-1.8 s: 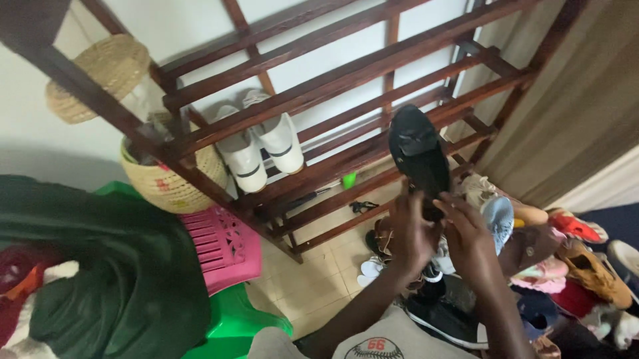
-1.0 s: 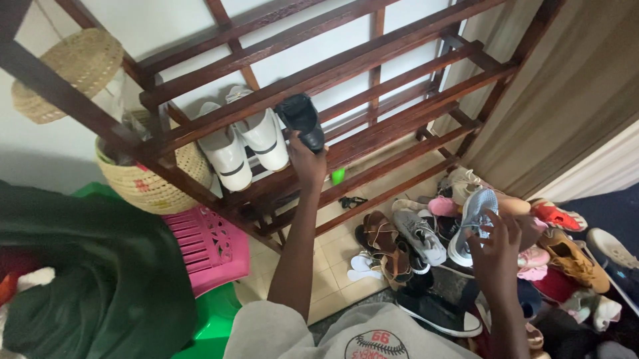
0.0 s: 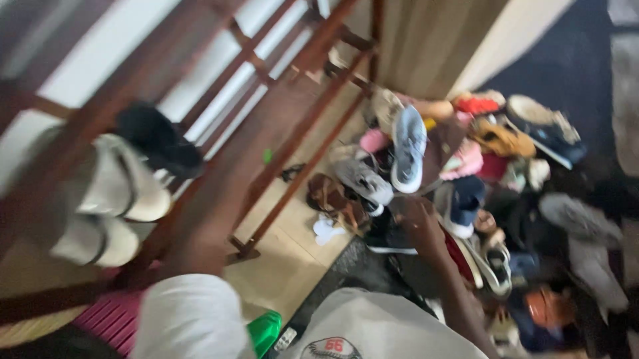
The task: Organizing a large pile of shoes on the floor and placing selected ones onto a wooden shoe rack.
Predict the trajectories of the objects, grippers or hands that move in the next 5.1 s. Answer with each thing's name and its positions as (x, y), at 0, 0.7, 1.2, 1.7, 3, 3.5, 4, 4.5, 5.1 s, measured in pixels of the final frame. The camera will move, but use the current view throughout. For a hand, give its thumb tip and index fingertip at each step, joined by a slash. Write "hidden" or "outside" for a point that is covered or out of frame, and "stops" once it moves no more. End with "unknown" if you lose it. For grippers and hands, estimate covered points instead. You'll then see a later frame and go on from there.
grey sneaker with white sole: (361, 179) (361, 176) (360, 178) (325, 182) (286, 229) stops
black canvas sneaker with white toe cap: hidden hidden (349, 151) (349, 151) (334, 160) (299, 216) (319, 220) stops
dark brown leather sneaker: hidden hidden hidden hidden hidden (339, 190) (338, 192) (391, 216) (382, 194)
light blue mesh running shoe: (407, 148) (407, 148) (407, 148) (407, 148) (407, 148) (407, 148) (407, 148) (407, 148) (374, 144)
left hand: (285, 102)/(307, 86) (303, 106)/(298, 103) (292, 101)/(289, 97) (285, 99)/(277, 104) (270, 82)/(272, 74) (264, 87)/(266, 77) (263, 98)/(262, 90) (265, 106)/(264, 95) (263, 113)/(257, 104)
right hand: (402, 219)/(409, 198) (375, 192)/(381, 184) (391, 197)/(392, 185) (369, 186)/(363, 178) (336, 200)/(340, 193) (336, 230)/(334, 227) (367, 216)/(368, 209) (428, 208)/(414, 202) (391, 182)/(404, 170)

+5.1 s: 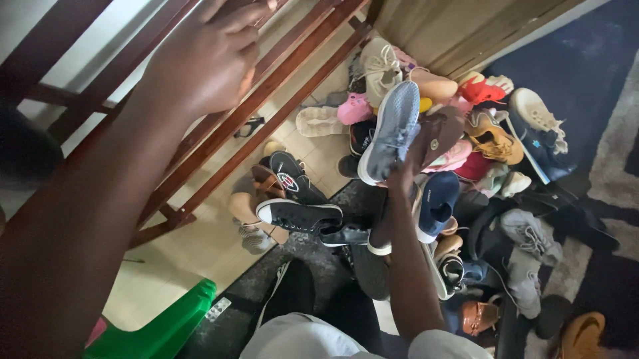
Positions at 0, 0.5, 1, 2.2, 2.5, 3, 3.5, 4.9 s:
light blue mesh running shoe: (390, 133) (489, 209) (518, 199) stops
brown flip-flop: (435, 138) (435, 138) (447, 137) (486, 198) stops
green and white child's sneaker: hidden (386, 146) (386, 146) (357, 180) (361, 189) (426, 235) (411, 237) (411, 237)
dark brown leather sneaker: hidden hidden hidden (411, 191) (411, 191) (392, 186) (376, 157) (373, 160)
yellow-soled slipper: (424, 104) (424, 104) (424, 104) (424, 104) (424, 104) (424, 104) (424, 104) (394, 120)
peach shoe: (434, 85) (434, 85) (434, 85) (434, 85) (434, 85) (434, 85) (434, 85) (438, 108)
left hand: (244, 74)/(236, 57) (246, 79)/(234, 55) (232, 84)/(222, 70) (245, 83)/(231, 67) (249, 74)/(240, 55) (244, 82)/(240, 52) (241, 82)/(235, 64) (357, 97)/(362, 81)
right hand: (394, 165)/(411, 153) (435, 189)/(442, 181) (428, 162)/(426, 155) (367, 178)/(370, 169) (373, 177)/(375, 172) (413, 190)/(409, 185) (377, 174)/(374, 171) (407, 122)/(412, 99)

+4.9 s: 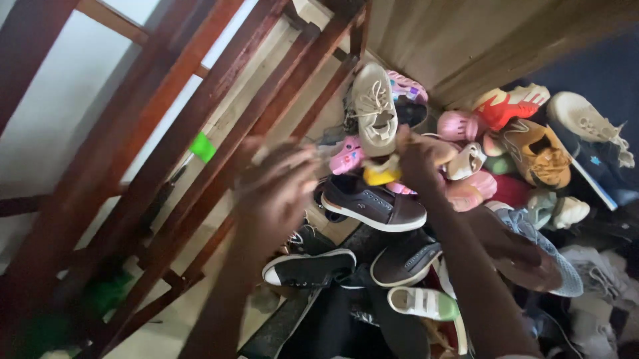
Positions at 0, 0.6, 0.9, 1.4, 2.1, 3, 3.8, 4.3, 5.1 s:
yellow-soled slipper: (382, 172) (375, 219) (390, 206) stops
peach shoe: (434, 152) (399, 227) (404, 233) (404, 233) (404, 233) (404, 233) hidden hidden hidden
tan lace-up sneaker: (536, 153) (536, 153) (533, 154) (439, 164) (379, 170) stops
navy sneaker with blue star: (602, 172) (602, 172) (602, 172) (602, 172) (578, 186) (422, 188) stops
black strap sandal: hidden hidden hidden outside outside (638, 247) (523, 257) (513, 249) (513, 249)
black strap sandal: hidden hidden hidden hidden hidden (570, 208) (540, 205) (507, 154) (507, 154)
grey knit sneaker: (597, 329) (597, 329) (597, 329) (597, 329) (597, 329) (597, 329) (597, 329) outside (575, 219)
small blue sandal: hidden hidden hidden hidden hidden hidden hidden outside (469, 346)
black thick-soled shoe: hidden hidden hidden hidden hidden hidden hidden (617, 352) (558, 325)
left hand: (309, 184)/(312, 164) (360, 183)/(339, 138) (394, 182)/(387, 160) (444, 209)/(435, 176) (449, 213)/(445, 176) (431, 211)/(425, 192) (424, 224)/(415, 219) (425, 229)/(418, 222) (423, 224)/(419, 213)
right hand: (399, 169)/(403, 143) (431, 244)/(426, 221) (502, 169)/(527, 150) (478, 195)/(470, 184) (558, 214)/(571, 210) (568, 238)/(594, 230) outside outside (525, 348)/outside

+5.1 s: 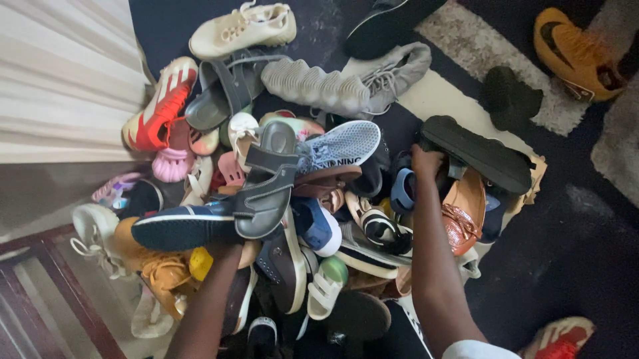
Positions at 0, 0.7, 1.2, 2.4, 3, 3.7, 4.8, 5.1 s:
black flat shoe: hidden hidden hidden (290, 107) (301, 145) (179, 318) outside outside
small blue sandal: (403, 187) (304, 282) (257, 301) stops
black thick-soled shoe: (359, 151) (336, 176) (332, 151) hidden hidden hidden hidden hidden
glossy brown loafer: (463, 211) (463, 211) (456, 207) (392, 151) stops
left hand: (247, 219)/(242, 213) (243, 216)/(233, 210) (247, 218)/(236, 206) (238, 235)/(228, 215) (246, 235)/(236, 224) (155, 342)/(170, 308) outside outside
right hand: (411, 147)/(442, 154) (334, 168)/(362, 144) (439, 201)/(463, 193) (271, 150)/(288, 125) (296, 200)/(299, 193) (250, 336)/(246, 310) outside outside

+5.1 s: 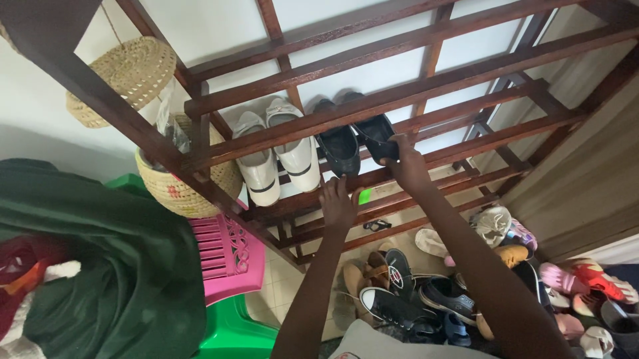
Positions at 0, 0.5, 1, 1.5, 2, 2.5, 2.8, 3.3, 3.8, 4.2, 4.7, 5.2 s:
black flat shoe: (375, 132) (327, 125) stops
glossy brown loafer: outside outside outside outside outside outside outside (484, 242) (388, 180) (351, 128) (326, 90) (318, 92)
left hand: (361, 191)/(341, 175) (357, 191)/(338, 182) (338, 200)/(316, 188) (472, 334)/(500, 310) outside/(481, 349) (473, 341)/(473, 327) (488, 334)/(482, 323) (450, 212)/(472, 223) (356, 164)/(386, 160) (303, 166)/(289, 158) (306, 179)/(295, 162) (307, 180)/(294, 164)
right hand: (380, 159)/(391, 141) (388, 197)/(407, 165) (457, 286)/(478, 285) outside outside outside outside (476, 303)/(485, 290) (383, 233)/(424, 202) (373, 161)/(392, 147) (334, 109)/(355, 95) (330, 119)/(353, 92)

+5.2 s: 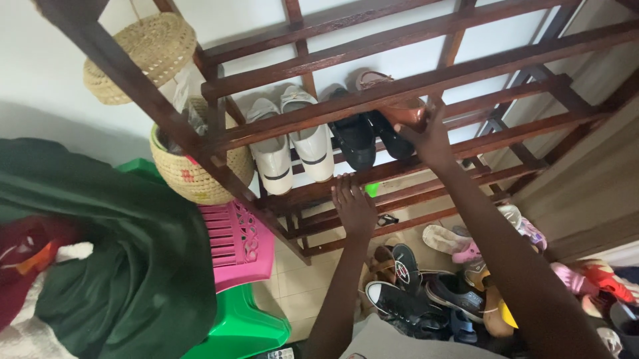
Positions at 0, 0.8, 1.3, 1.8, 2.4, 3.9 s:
green and white child's sneaker: hidden outside outside outside outside (542, 338)
black strap sandal: (545, 336) (545, 336) (545, 336) outside outside hidden
glossy brown loafer: (391, 98) (399, 113) hidden hidden hidden hidden
navy slip-on sneaker: outside outside outside outside (537, 342) outside
left hand: (365, 192)/(351, 175) (461, 267)/(478, 248) (434, 294)/(452, 276) (422, 309)/(429, 296) (473, 352)/(490, 331) (489, 331)/(495, 330)
right hand: (400, 128)/(429, 97) (508, 356)/outside (540, 352)/(577, 355) outside outside outside

